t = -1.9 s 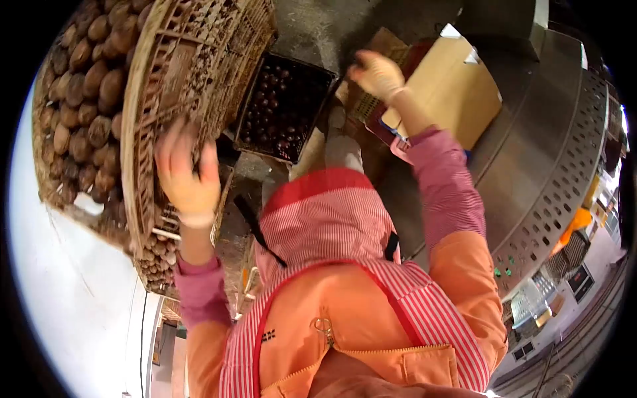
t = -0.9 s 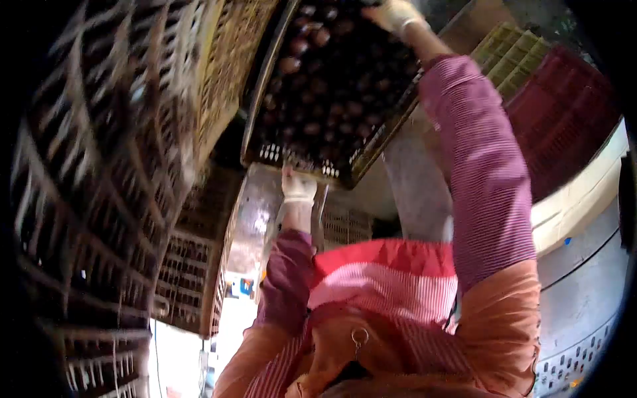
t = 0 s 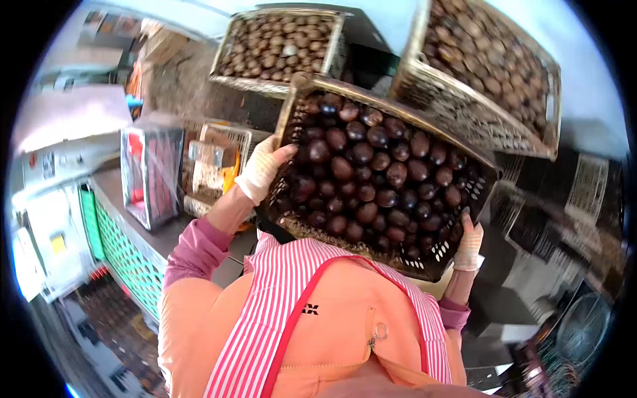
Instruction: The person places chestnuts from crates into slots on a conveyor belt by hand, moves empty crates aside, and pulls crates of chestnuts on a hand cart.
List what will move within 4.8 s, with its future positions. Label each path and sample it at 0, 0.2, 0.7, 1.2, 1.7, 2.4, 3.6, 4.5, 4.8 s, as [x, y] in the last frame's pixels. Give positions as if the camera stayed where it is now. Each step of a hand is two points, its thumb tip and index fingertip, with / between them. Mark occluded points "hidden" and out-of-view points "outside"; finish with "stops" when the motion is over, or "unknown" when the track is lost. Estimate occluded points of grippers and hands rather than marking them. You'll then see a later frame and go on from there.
brown crate of dark chestnuts: [376, 177] [364, 176] [289, 277] [320, 226] [320, 218] [280, 259] stops
handful of chestnuts: hidden hidden hidden hidden hidden hidden [275, 167] [265, 342] [277, 329]
left hand: [295, 148]/[301, 141] [266, 163]/[273, 154] [218, 305]/[219, 298] [234, 308]/[225, 294] [410, 370]/[411, 351] [320, 394]/[295, 380] [285, 296]/[209, 250] outside/[248, 389] [277, 384]/[272, 381]
right hand: [465, 214]/[464, 206] [469, 203]/[468, 195] [468, 163]/[459, 150] [434, 79]/[440, 51] [441, 71]/[450, 33] [408, 305]/[398, 285] [220, 296]/[214, 227] outside/[248, 389] [247, 372]/[231, 369]

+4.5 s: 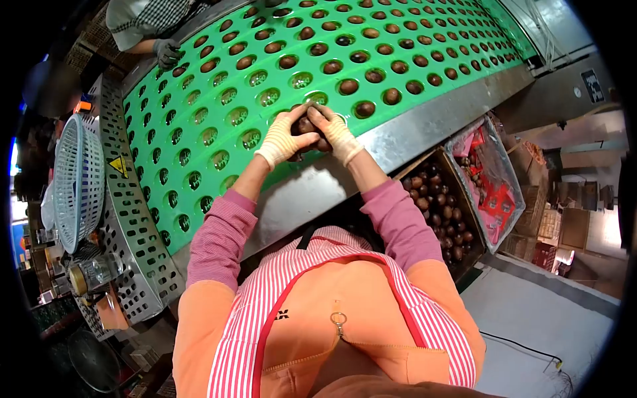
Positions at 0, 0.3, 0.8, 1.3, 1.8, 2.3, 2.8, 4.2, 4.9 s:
handful of chestnuts: [309, 129] [294, 134] [303, 131] [303, 131] [303, 131] hidden hidden hidden hidden
handful of chestnuts: hidden hidden hidden hidden hidden hidden [421, 226] [371, 164] [191, 166]
left hand: [315, 139]/[309, 109] [274, 130]/[276, 124] [263, 76]/[263, 56] [270, 80]/[266, 68] [268, 82]/[287, 66] [244, 112]/[232, 96] [403, 244]/[422, 206] [369, 193]/[372, 133] [175, 162]/[176, 154]
right hand: [310, 110]/[306, 107] [303, 104]/[305, 82] [291, 76]/[296, 65] [317, 135]/[316, 120] [365, 162]/[370, 148] [437, 243]/[450, 238] [415, 240]/[437, 222] [375, 155]/[372, 138] [201, 144]/[197, 131]

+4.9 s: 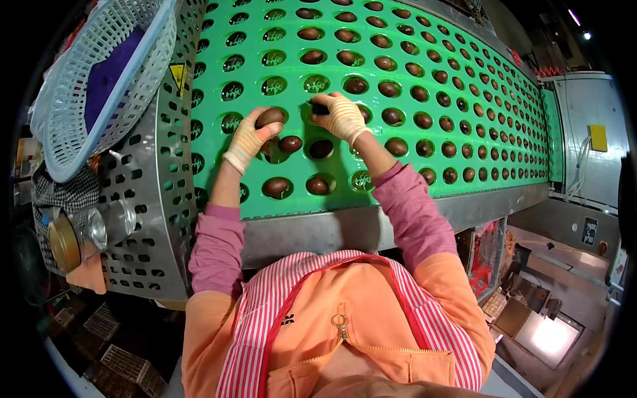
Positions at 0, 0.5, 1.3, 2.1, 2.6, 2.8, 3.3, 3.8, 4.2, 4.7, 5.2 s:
handful of chestnuts: [292, 139] [312, 142] hidden hidden hidden hidden hidden hidden hidden hidden hidden
small handful of chestnuts: hidden hidden hidden hidden [436, 261] [440, 260] [290, 198] [233, 158] [229, 161] hidden hidden
small handful of chestnuts: hidden hidden hidden hidden [427, 274] [429, 271] [452, 272] [375, 174] [223, 130] [225, 94] hidden
left hand: [280, 125]/[277, 112] [295, 89]/[282, 74] [372, 176]/[377, 147] [429, 265]/[441, 254] [428, 277]/[435, 265] [432, 278]/[441, 262] [307, 211]/[290, 182] [233, 173]/[239, 144] [242, 184]/[230, 161] [234, 178]/[226, 159] [244, 175]/[235, 156]
right hand: [312, 120]/[313, 102] [340, 86]/[341, 74] [425, 264]/[432, 257] [427, 272]/[435, 266] [421, 273]/[429, 267] [420, 270]/[431, 263] [448, 266]/[452, 263] [362, 186]/[370, 167] [225, 143]/[215, 127] [226, 105]/[221, 84] [336, 223]/[344, 207]

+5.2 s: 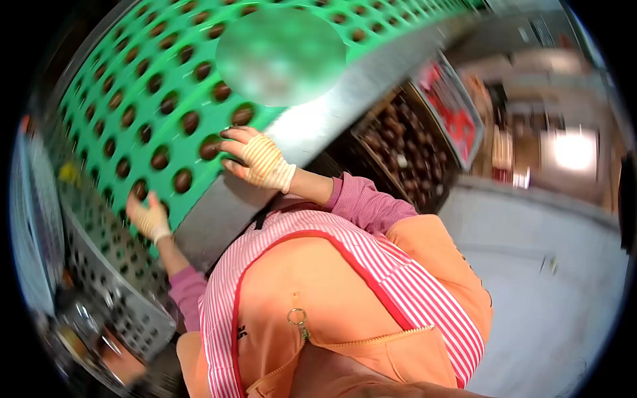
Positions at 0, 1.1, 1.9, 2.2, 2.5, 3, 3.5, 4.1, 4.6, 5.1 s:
handful of chestnuts: hidden [391, 151] [420, 136] [379, 92] [178, 136] [108, 185] [129, 210] hidden hidden hidden
left hand: [152, 192]/[136, 185] [382, 162]/[393, 127] [423, 155]/[423, 122] [391, 131]/[384, 75] [221, 156]/[166, 121] [123, 182]/[99, 195] [162, 227]/[133, 240] [254, 296]/[232, 308] [288, 357]/[280, 363] [263, 393]/[260, 393]
right hand: [228, 165]/[222, 147] [391, 161]/[387, 143] [427, 127]/[409, 125] [392, 86]/[370, 77] [182, 122]/[178, 114] [90, 180]/[96, 170] [118, 208]/[113, 201] [111, 227]/[110, 224] [155, 260]/[146, 239] [231, 371]/[223, 364]

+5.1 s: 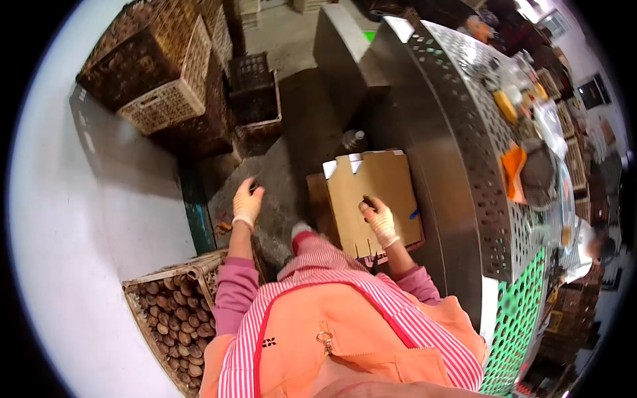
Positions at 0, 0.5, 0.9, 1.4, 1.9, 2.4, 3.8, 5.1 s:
nested empty plastic crates: [255, 98] [255, 98] [255, 98] [248, 109] [272, 41] outside outside outside
left hand: [261, 188]/[254, 178] [205, 186]/[203, 188] [219, 215]/[217, 222] [246, 202]/[246, 209] [244, 91]/[242, 103] [259, 2]/[255, 9] outside outside
right hand: [360, 205]/[363, 198] [281, 100]/[291, 101] [281, 90]/[292, 93] [277, 110]/[279, 106] [297, 60]/[296, 61] outside outside [451, 20]/[451, 24]

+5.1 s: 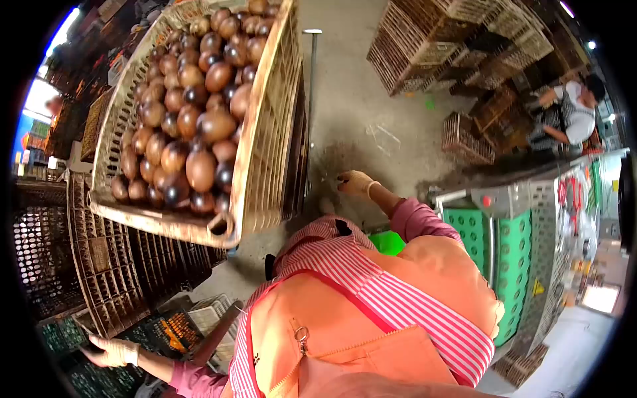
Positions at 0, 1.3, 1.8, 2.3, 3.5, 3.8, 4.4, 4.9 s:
stack of chestnut crates: [209, 124] [209, 124] [228, 119] [225, 84] [232, 178] [228, 230] [253, 322] [275, 373]
metal hand cart: [312, 114] [266, 98] [284, 103] [299, 85] [271, 153] [272, 187] [281, 253] [291, 303]
left hand: [86, 331]/[81, 347] [250, 11]/[232, 31] [246, 1]/[253, 12] outside [205, 88]/[196, 100] [168, 138]/[189, 156] unknown
right hand: [338, 187]/[338, 178] [276, 45]/[269, 45] [278, 37]/[273, 39] [232, 34]/[233, 37] [198, 103]/[199, 108] [193, 142]/[195, 155] unknown

